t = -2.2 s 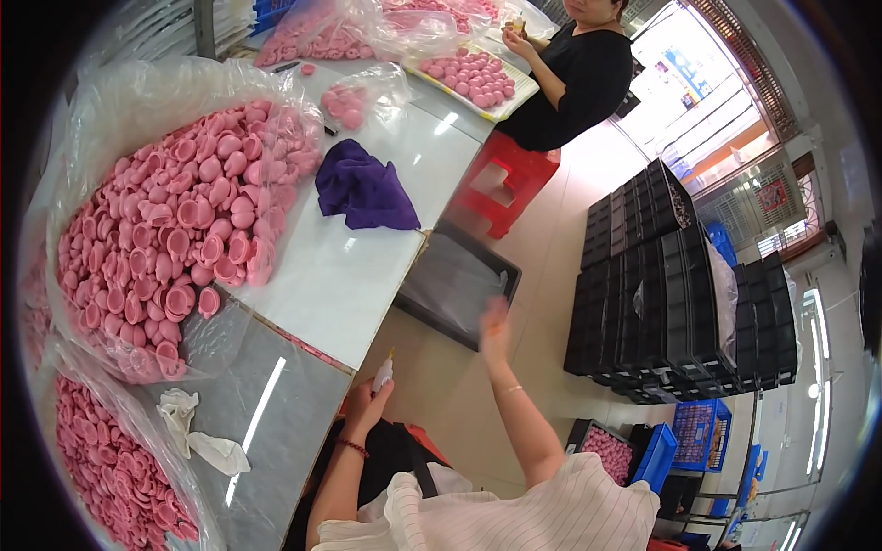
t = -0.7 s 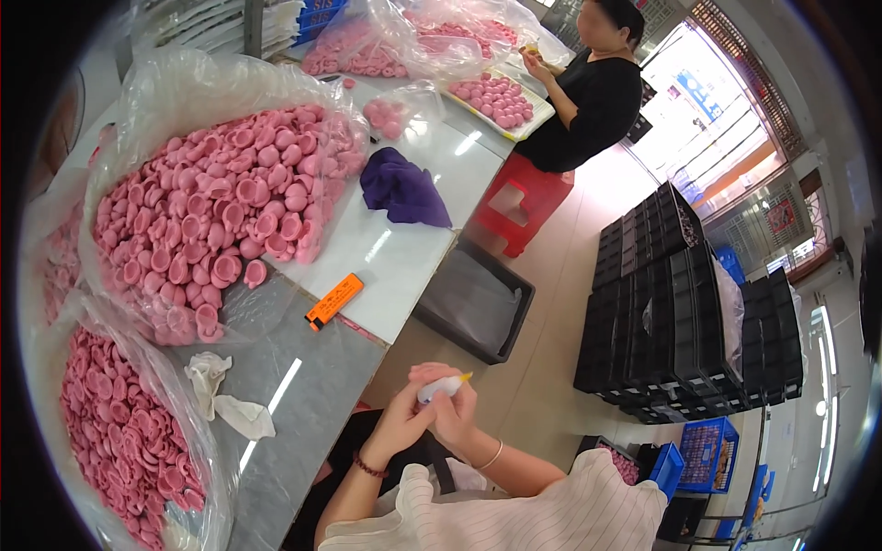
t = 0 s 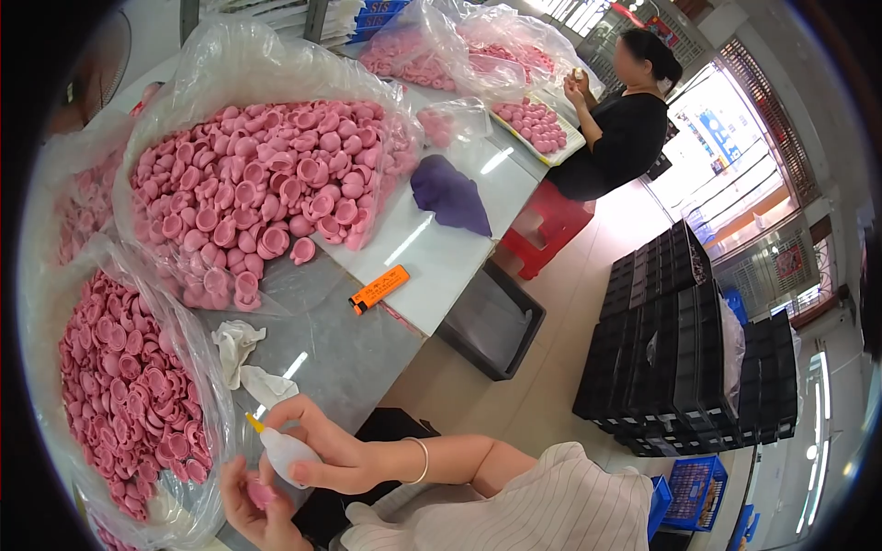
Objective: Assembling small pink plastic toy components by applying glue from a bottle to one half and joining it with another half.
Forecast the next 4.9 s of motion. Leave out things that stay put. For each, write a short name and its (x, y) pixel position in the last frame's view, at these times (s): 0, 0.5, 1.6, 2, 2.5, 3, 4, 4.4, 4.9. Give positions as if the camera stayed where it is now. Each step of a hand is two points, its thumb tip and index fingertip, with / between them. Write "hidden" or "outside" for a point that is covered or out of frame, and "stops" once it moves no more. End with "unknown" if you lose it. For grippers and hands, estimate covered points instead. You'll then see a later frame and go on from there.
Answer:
glue bottle with yellow nozzle: (288, 455) (300, 445) (306, 433) (304, 431) (309, 424) (310, 424) (401, 250) stops
pink rimmed toy half: (260, 490) (280, 469) (274, 458) (275, 459) (279, 459) (278, 458) (267, 479) (264, 465) (266, 469)
pink domed toy half: hidden hidden hidden hidden hidden hidden hidden (285, 231) (312, 355)
left hand: (269, 486)/(233, 459) (288, 483)/(259, 454) (288, 482)/(254, 449) (288, 481)/(255, 448) (294, 481)/(258, 449) (295, 477)/(260, 450) (270, 496)/(246, 461) (268, 485)/(246, 450) (273, 490)/(246, 453)
right hand: (296, 475)/(270, 430) (303, 468)/(287, 415) (347, 459)/(281, 423) (340, 458)/(278, 418) (342, 447)/(282, 406) (336, 451)/(284, 406) (407, 246)/(416, 217) (293, 240)/(282, 211) (322, 359)/(310, 342)

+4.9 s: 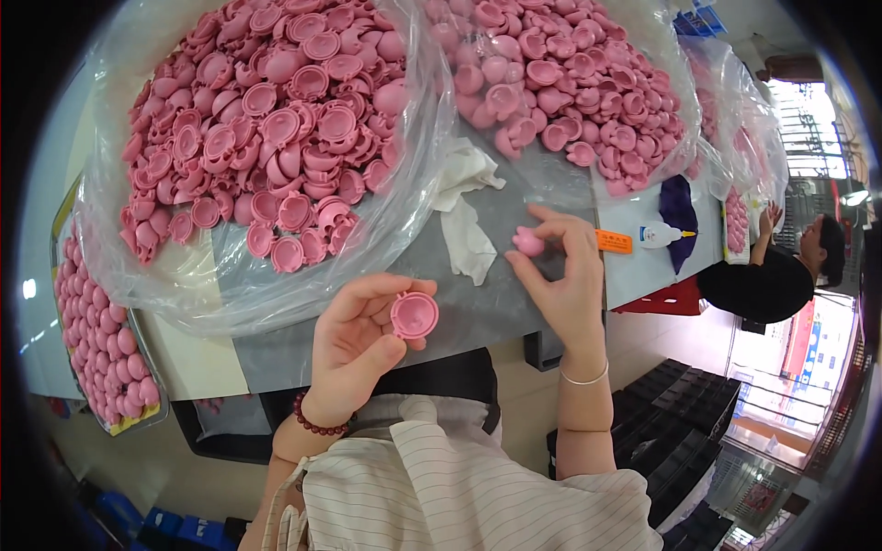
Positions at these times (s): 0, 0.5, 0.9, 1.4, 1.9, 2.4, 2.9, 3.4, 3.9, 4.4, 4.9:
glue bottle with yellow nozzle: (659, 236) (659, 236) (659, 236) (659, 236) (659, 236) (659, 236) (659, 236) (651, 264) (554, 277) (551, 280) (549, 291)
pink rimmed toy half: (413, 315) (441, 329) (444, 332) (440, 336) (442, 350) (447, 356) (406, 346) (395, 356) (83, 359) hidden hidden
pink domed toy half: (528, 241) (462, 331) (456, 330) (441, 328) (444, 344) (449, 351) (409, 340) (398, 351) (83, 354) hidden hidden
left hand: (402, 344)/(399, 280) (438, 358)/(434, 300) (446, 362)/(441, 309) (456, 368)/(438, 296) (444, 369)/(441, 326) (452, 381)/(441, 334) (384, 370)/(405, 319) (401, 387)/(409, 316) (97, 354)/(78, 339) (119, 342)/(93, 320) (265, 267)/(258, 248)
right hand: (529, 251)/(544, 231) (468, 344)/(473, 305) (459, 346)/(465, 313) (454, 377)/(487, 302) (427, 404)/(433, 303) (430, 409)/(435, 309) (683, 251)/(700, 250) (667, 270)/(656, 242) (570, 282)/(553, 246) (565, 282)/(546, 250) (560, 296)/(544, 255)

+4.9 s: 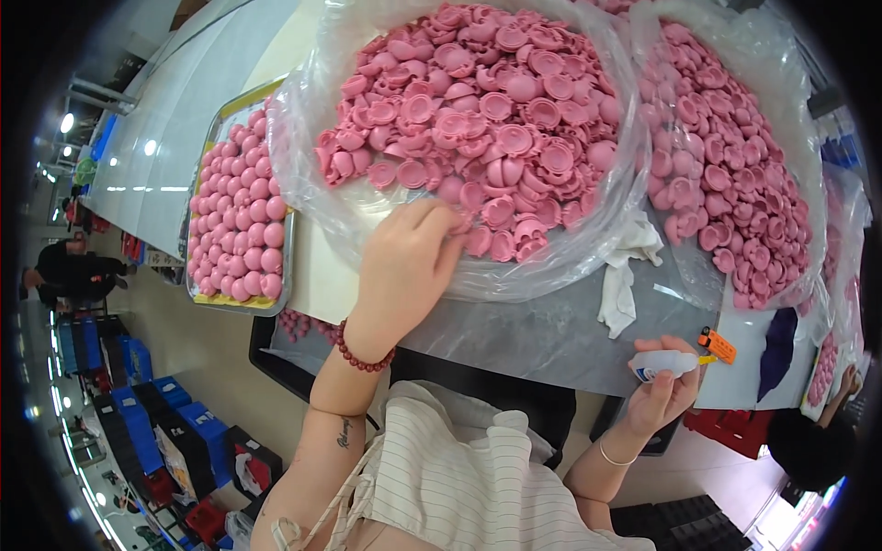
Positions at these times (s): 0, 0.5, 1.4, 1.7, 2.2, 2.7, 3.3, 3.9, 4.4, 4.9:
glue bottle with yellow nozzle: (664, 365) (675, 353) (658, 365) (655, 367) (654, 374) (657, 370) (748, 343) (740, 333) stops
pink rimmed toy half: (459, 222) (562, 362) (577, 342) (575, 344) (575, 346) (575, 346) (561, 346) (531, 359) (544, 340) (554, 344)
pink domed toy half: hidden hidden hidden hidden hidden hidden hidden hidden (725, 259) (654, 329)
left hand: (453, 241)/(456, 223) (568, 400)/(566, 377) (562, 371)/(569, 318) (560, 372)/(571, 323) (564, 377)/(572, 325) (565, 381)/(570, 328) (540, 373)/(562, 321) (503, 363)/(548, 329) (526, 368)/(545, 311) (533, 342)/(567, 326)
right hand: (672, 372)/(671, 335) (675, 388)/(677, 327) (660, 401)/(628, 347) (657, 399)/(627, 347) (653, 416)/(630, 350) (663, 404)/(633, 347) (763, 362)/(775, 354) (768, 315)/(782, 306) (741, 271)/(744, 248) (657, 342)/(666, 328)

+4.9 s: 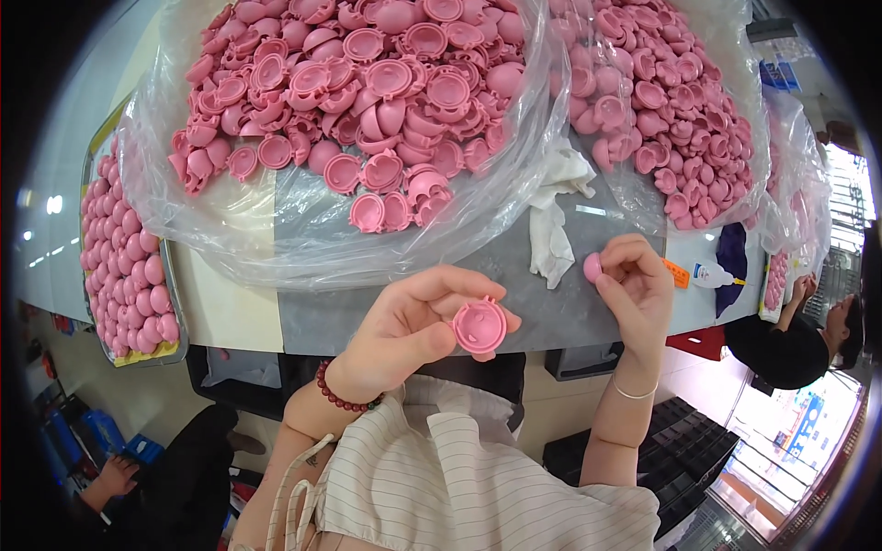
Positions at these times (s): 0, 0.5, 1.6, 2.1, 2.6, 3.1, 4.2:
glue bottle with yellow nozzle: (712, 275) (712, 275) (712, 275) (712, 275) (712, 275) (711, 274) (634, 298)
pink rimmed toy half: (480, 326) (480, 341) (506, 348) (493, 339) (490, 360) (486, 362) (222, 291)
pink domed toy half: (594, 267) (582, 284) (517, 346) (494, 332) (491, 354) (485, 355) (231, 279)
left hand: (452, 336)/(491, 293) (465, 364)/(484, 296) (507, 380)/(508, 325) (507, 382)/(505, 310) (497, 403)/(494, 341) (486, 421)/(495, 338) (261, 305)/(220, 266)
right hand: (600, 282)/(609, 266) (592, 288)/(592, 265) (510, 366)/(533, 321) (515, 383)/(545, 324) (619, 354)/(625, 311) (704, 268)/(711, 264) (637, 301)/(631, 269)

